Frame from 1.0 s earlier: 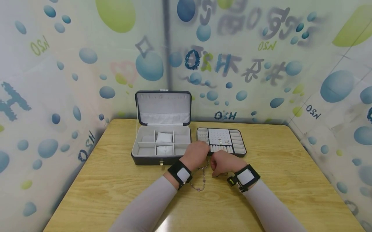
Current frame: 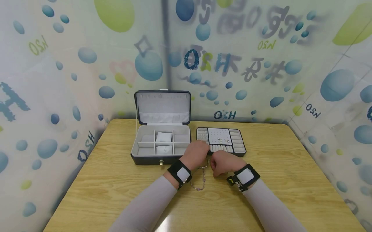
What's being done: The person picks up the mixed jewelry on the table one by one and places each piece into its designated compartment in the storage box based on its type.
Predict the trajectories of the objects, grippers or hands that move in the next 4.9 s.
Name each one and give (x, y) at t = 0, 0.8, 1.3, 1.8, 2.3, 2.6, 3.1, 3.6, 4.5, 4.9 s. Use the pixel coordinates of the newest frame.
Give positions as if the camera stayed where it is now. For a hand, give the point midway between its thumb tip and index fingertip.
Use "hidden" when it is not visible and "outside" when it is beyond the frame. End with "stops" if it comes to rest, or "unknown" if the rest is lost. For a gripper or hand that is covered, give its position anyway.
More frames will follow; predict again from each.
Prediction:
dark ring: hidden hidden (223, 159) (226, 152) (225, 149) stops
right hand: (213, 174) (217, 167) (221, 161) (224, 155) (223, 151) stops

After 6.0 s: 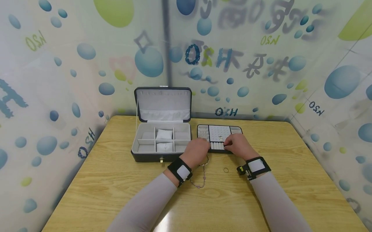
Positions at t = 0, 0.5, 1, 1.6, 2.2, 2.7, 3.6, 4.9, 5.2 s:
right hand: (221, 147) (222, 147) (221, 147) (221, 147) (223, 147) (224, 153) (220, 165) stops

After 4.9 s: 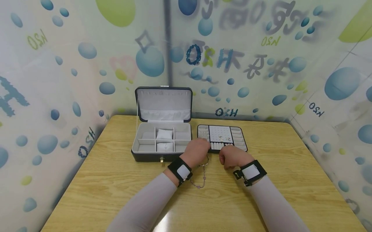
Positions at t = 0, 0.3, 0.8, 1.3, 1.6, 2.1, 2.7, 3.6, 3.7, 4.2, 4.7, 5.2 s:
thin metal ring: (225, 169) (225, 169) (226, 158) (227, 148) (227, 143) stops
right hand: (224, 166) (223, 165) (222, 155) (224, 148) (225, 145) stops

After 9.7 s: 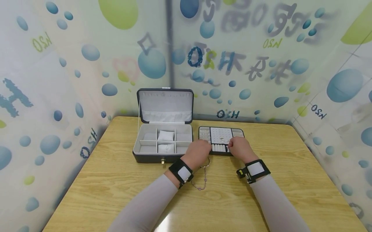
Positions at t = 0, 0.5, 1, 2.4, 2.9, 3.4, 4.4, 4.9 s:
left hand: (204, 152) (204, 152) (204, 152) (194, 148) (190, 150) (188, 147) stops
right hand: (227, 148) (227, 148) (224, 148) (209, 160) (209, 162) (210, 163) (213, 162) (212, 155)

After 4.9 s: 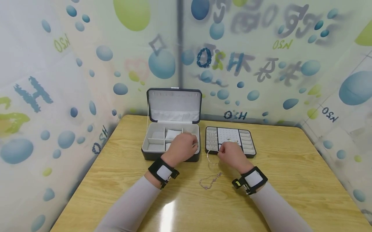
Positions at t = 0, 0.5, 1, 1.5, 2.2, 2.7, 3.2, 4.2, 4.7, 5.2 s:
silver bangle: (213, 157) (212, 152) (211, 149) (210, 148) (207, 146) (206, 146) (201, 143) (177, 134) (181, 138) (186, 144)
left hand: (193, 145) (199, 146) (202, 147) (201, 147) (200, 142) (200, 141) (196, 138) (176, 130) (176, 134) (182, 139)
right hand: (218, 155) (217, 150) (216, 149) (214, 147) (212, 146) (211, 147) (206, 151) (200, 156) stops

